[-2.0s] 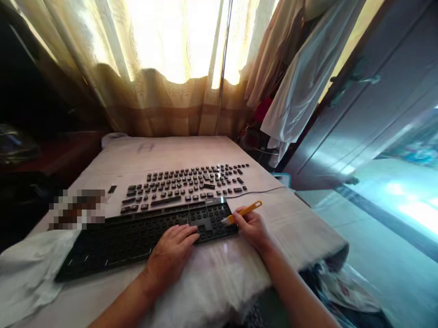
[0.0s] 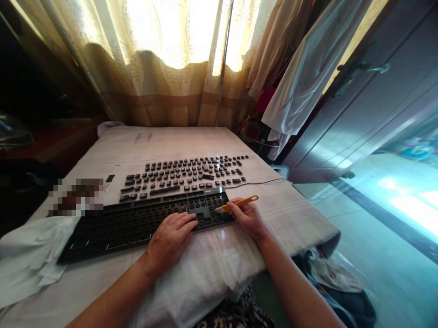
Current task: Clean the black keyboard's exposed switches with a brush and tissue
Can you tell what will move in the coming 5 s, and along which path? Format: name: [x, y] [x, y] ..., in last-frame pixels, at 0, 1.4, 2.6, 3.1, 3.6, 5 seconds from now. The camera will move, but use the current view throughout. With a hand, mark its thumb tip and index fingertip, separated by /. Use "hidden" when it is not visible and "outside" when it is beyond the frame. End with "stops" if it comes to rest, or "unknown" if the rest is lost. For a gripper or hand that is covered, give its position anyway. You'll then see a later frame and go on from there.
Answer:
small orange-handled brush: [237, 204] [246, 197] [247, 200] [250, 197] [249, 198] [243, 204]
right hand: [227, 204]/[226, 207] [238, 193]/[234, 199] [241, 195]/[240, 202] [241, 193]/[239, 199] [242, 194]/[239, 202] [235, 204]/[231, 208]

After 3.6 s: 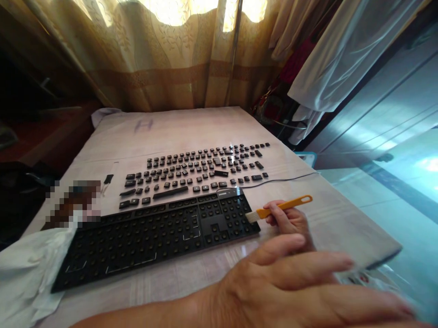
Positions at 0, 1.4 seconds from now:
small orange-handled brush: [279, 208] [273, 217]
right hand: [270, 203]/[263, 210] [261, 216]/[256, 221]

